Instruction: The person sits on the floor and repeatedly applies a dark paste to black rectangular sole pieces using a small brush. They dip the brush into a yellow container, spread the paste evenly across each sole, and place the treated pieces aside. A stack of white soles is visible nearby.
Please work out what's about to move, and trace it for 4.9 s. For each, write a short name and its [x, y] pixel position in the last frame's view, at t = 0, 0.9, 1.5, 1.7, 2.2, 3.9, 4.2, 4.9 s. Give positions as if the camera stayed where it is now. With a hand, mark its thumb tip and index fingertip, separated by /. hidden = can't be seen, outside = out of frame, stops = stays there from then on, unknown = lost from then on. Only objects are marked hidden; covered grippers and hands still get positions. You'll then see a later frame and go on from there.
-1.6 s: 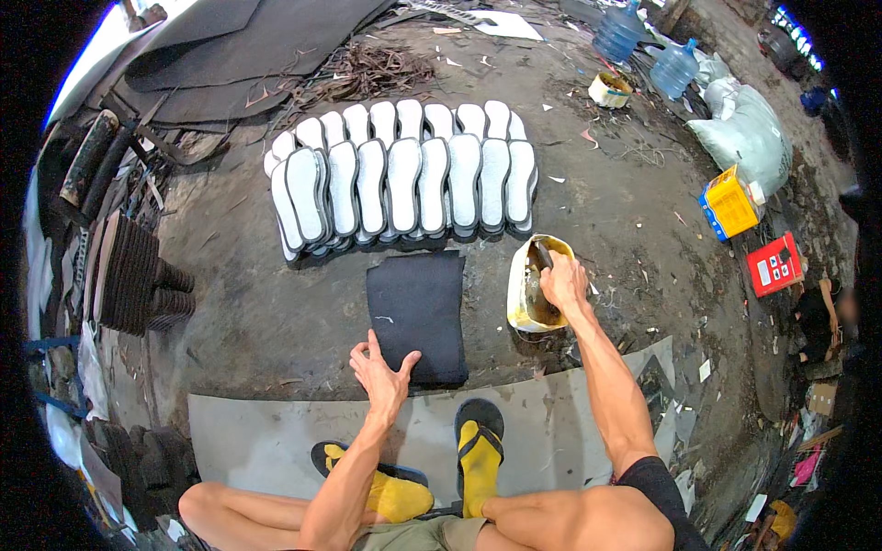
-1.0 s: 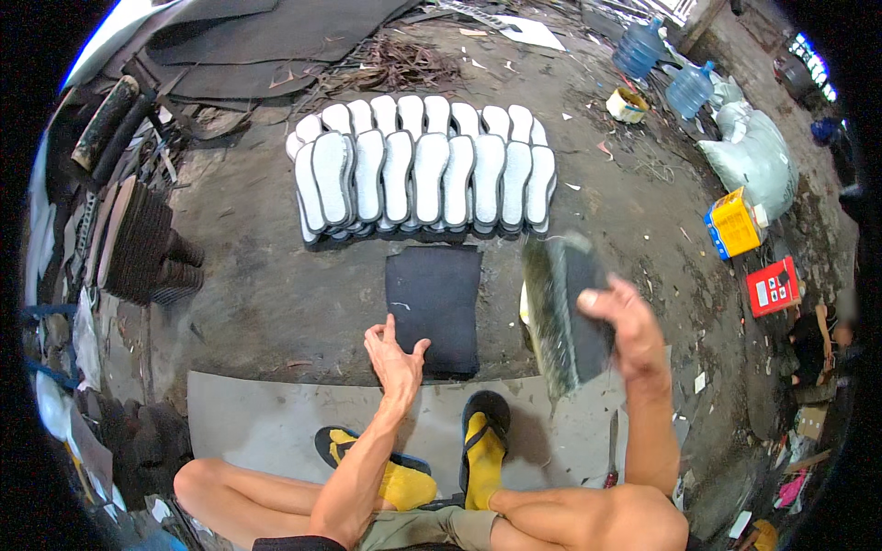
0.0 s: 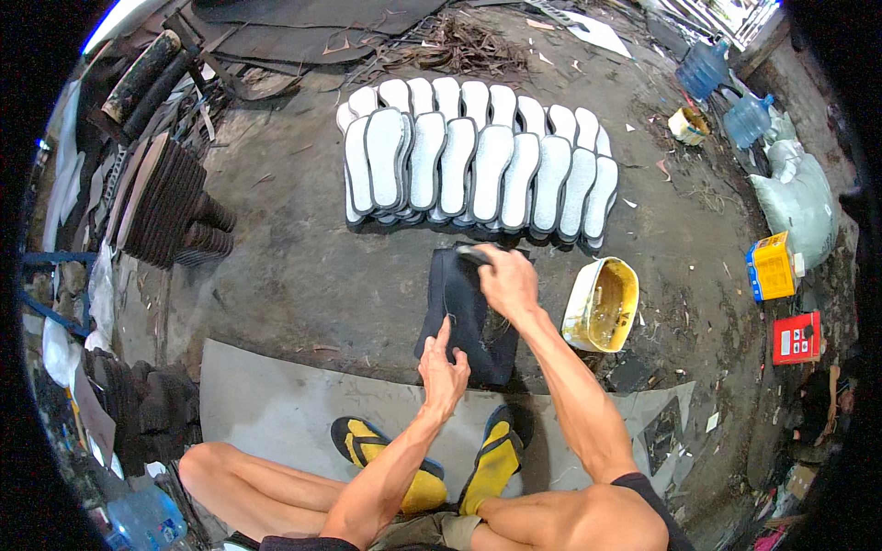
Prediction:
flat dark glue scraper: [473, 259] [503, 291] [490, 334] [496, 264] [483, 279] [490, 321] [495, 331] [493, 368]
black rectangular rubber sheet: [471, 314] [473, 316] [475, 314] [479, 298] [488, 298] [460, 297] [457, 299] [453, 300]
left hand: [455, 352]/[444, 319] [463, 366]/[451, 374] [464, 358]/[458, 371] [474, 338]/[465, 339] [458, 346]/[444, 339] [407, 311]/[404, 297] [406, 312]/[400, 298] [397, 307]/[393, 296]
right hand: [484, 267]/[478, 249] [531, 295]/[512, 277] [517, 348]/[500, 333] [511, 269]/[501, 254] [494, 288]/[485, 273] [518, 334]/[501, 315] [517, 341]/[499, 324] [505, 378]/[478, 364]

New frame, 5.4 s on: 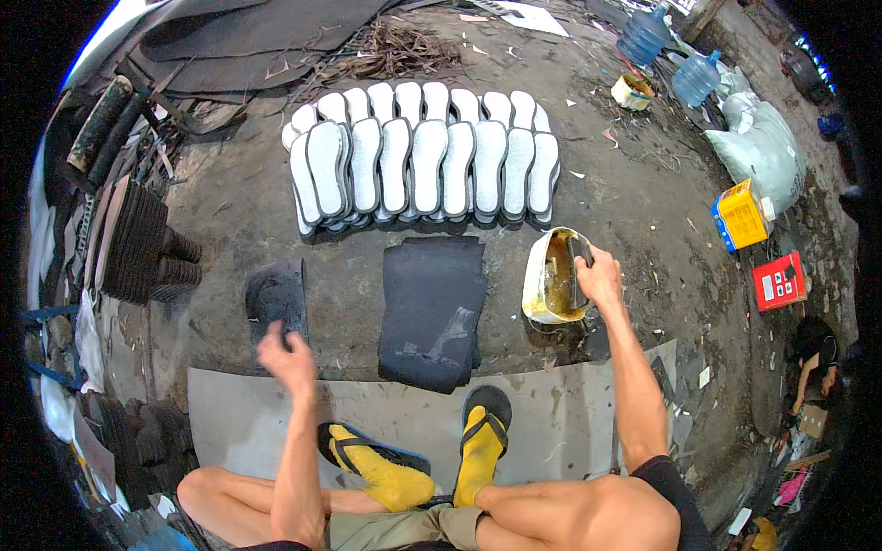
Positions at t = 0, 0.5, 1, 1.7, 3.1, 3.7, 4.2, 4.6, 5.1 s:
flat dark glue scraper: [579, 273] [576, 332] [445, 318] [403, 335] [408, 293] [534, 286] [493, 278] [452, 356] [599, 272]
black rectangular rubber sheet: [431, 311] [431, 311] [432, 311] [430, 327] [436, 307] [444, 295] [403, 295] [401, 291] [278, 313]
left hand: [296, 338]/[281, 326] [415, 347]/[379, 327] [418, 353]/[395, 342] [420, 369]/[416, 368] [417, 347]/[409, 340] [419, 334]/[395, 322] [378, 319]/[367, 308] [371, 317]/[360, 299] [269, 348]/[247, 337]
right hand: [575, 259]/[585, 246] [585, 311]/[580, 304] [453, 304]/[457, 283] [432, 321]/[402, 320] [426, 290]/[407, 280] [540, 292]/[540, 266] [515, 294]/[499, 273] [476, 354]/[456, 344] [594, 276]/[602, 257]

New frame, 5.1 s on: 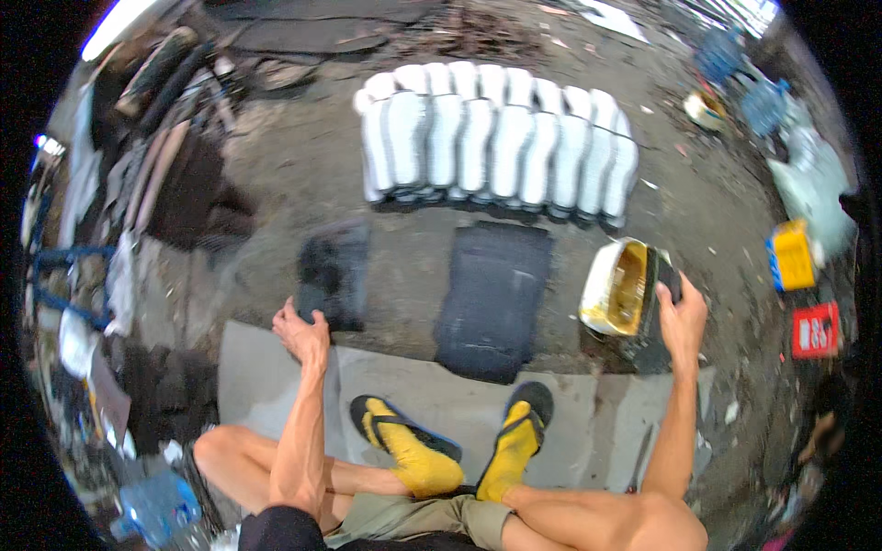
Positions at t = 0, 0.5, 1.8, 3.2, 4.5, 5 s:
flat dark glue scraper: [663, 287] [674, 293] [469, 293] [505, 310] [473, 326] [624, 315]
black rectangular rubber sheet: [493, 300] [493, 300] [482, 320] [485, 314] [508, 289] [511, 288]
left hand: [316, 312]/[295, 298] [476, 337]/[441, 305] [466, 353]/[460, 348] [476, 361]/[465, 373] [446, 341]/[442, 327] [479, 319]/[468, 302]
right hand: [658, 290]/[667, 271] [674, 282]/[673, 277] [493, 303]/[471, 293] [525, 326]/[512, 307] [493, 330]/[482, 321] [636, 331]/[635, 304]

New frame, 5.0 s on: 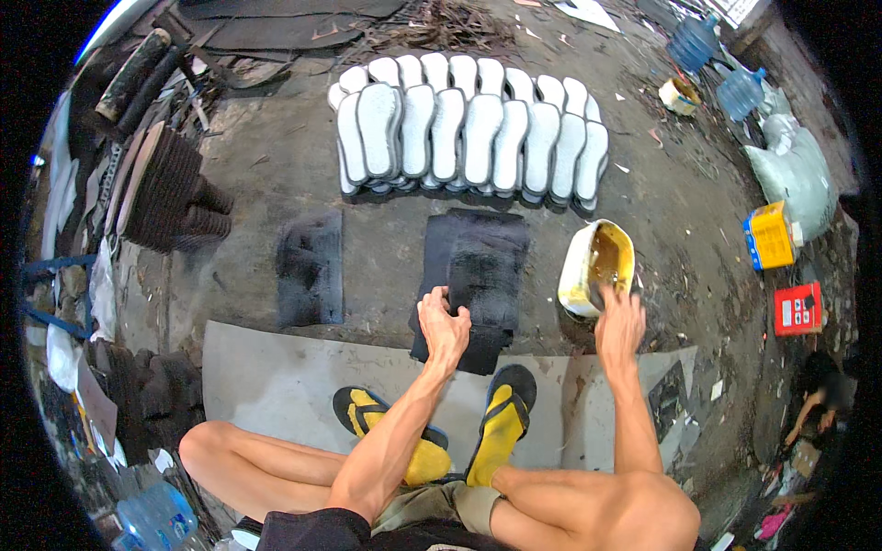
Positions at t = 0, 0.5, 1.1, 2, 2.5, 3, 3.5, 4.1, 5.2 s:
flat dark glue scraper: [601, 295] [634, 263] [600, 255] [480, 296] [448, 256] [486, 271] [481, 289] [475, 353] [587, 273]
black rectangular rubber sheet: [487, 273] [312, 271] stops
black rectangular rubber sheet: hidden [469, 288] [469, 288] [470, 286] [467, 288] [462, 310] [462, 307] [468, 291] [483, 277]
left hand: [456, 305]/[444, 288] [281, 311]/[257, 304] [462, 312]/[425, 283] [444, 319]/[428, 297] [443, 318]/[419, 315] [455, 359]/[441, 363] [455, 354]/[446, 361] [441, 322]/[422, 313] [459, 310]/[432, 289]
right hand: [614, 310]/[611, 284] [633, 264]/[641, 248] [611, 260]/[620, 253] [493, 284]/[497, 269] [464, 275]/[448, 262] [503, 288]/[485, 275] [499, 303]/[488, 284] [495, 345]/[484, 330] [585, 285]/[589, 260]

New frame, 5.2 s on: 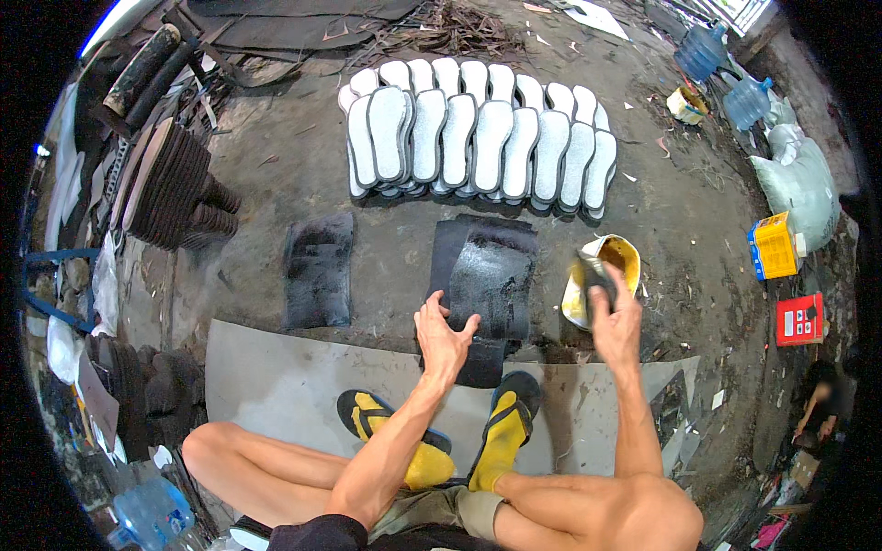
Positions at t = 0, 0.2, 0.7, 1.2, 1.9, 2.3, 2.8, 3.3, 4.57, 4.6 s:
flat dark glue scraper: [594, 282] [600, 312] [637, 293] [634, 281] [610, 155] [501, 301] [455, 260] [499, 276] [465, 273] [458, 284]
black rectangular rubber sheet: [491, 284] [492, 282] [324, 274] stops
black rectangular rubber sheet: hidden hidden [475, 297] [475, 297] [477, 295] [475, 294] [475, 296] [469, 313] [488, 280] [488, 280]
left hand: [466, 315]/[439, 294] [467, 311]/[452, 296] [299, 312]/[279, 304] [451, 323]/[425, 300] [450, 302]/[432, 291] [450, 328]/[423, 307] [446, 322]/[425, 314] [458, 365]/[446, 357] [446, 333]/[439, 318] [438, 334]/[434, 320]
right hand: [592, 294]/[597, 269] [614, 324]/[613, 298] [644, 291]/[655, 274] [641, 273]/[643, 267] [617, 151]/[605, 133] [514, 290]/[521, 269] [473, 278]/[458, 260] [515, 290]/[496, 275] [479, 278]/[469, 269] [475, 293]/[466, 287]

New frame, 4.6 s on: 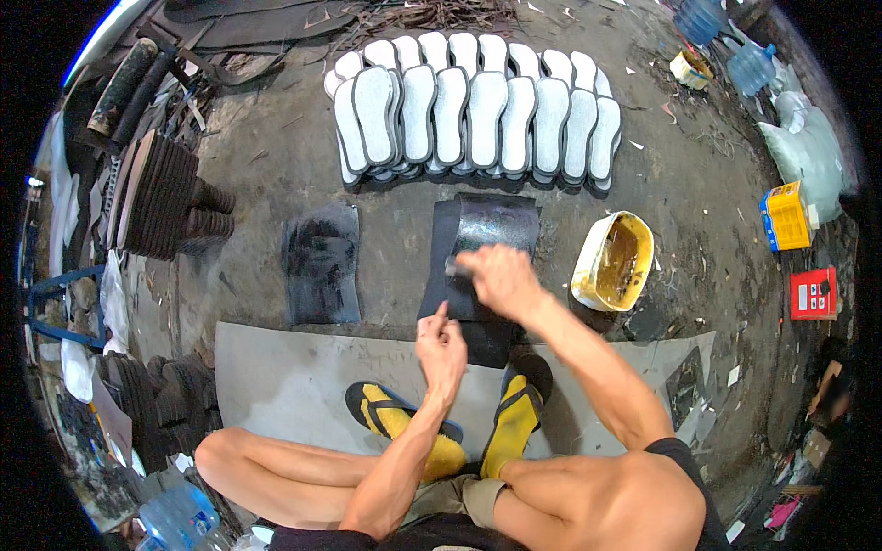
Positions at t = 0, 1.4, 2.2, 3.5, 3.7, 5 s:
flat dark glue scraper: [460, 267] [528, 275] [465, 244] [484, 231] [480, 307] [620, 265]
black rectangular rubber sheet: [492, 260] [324, 266] stops
black rectangular rubber sheet: hidden [478, 280] [475, 290] [474, 272] [478, 264] [494, 262]
left hand: [443, 320]/[438, 304] [460, 314]/[429, 291] [453, 333]/[450, 332] [470, 308]/[462, 313] [448, 317]/[429, 307] [473, 301]/[449, 284]
right hand: [479, 275]/[469, 269] [531, 265]/[535, 248] [481, 261]/[465, 247] [500, 232]/[488, 219] [504, 316]/[488, 302] [620, 291]/[622, 260]

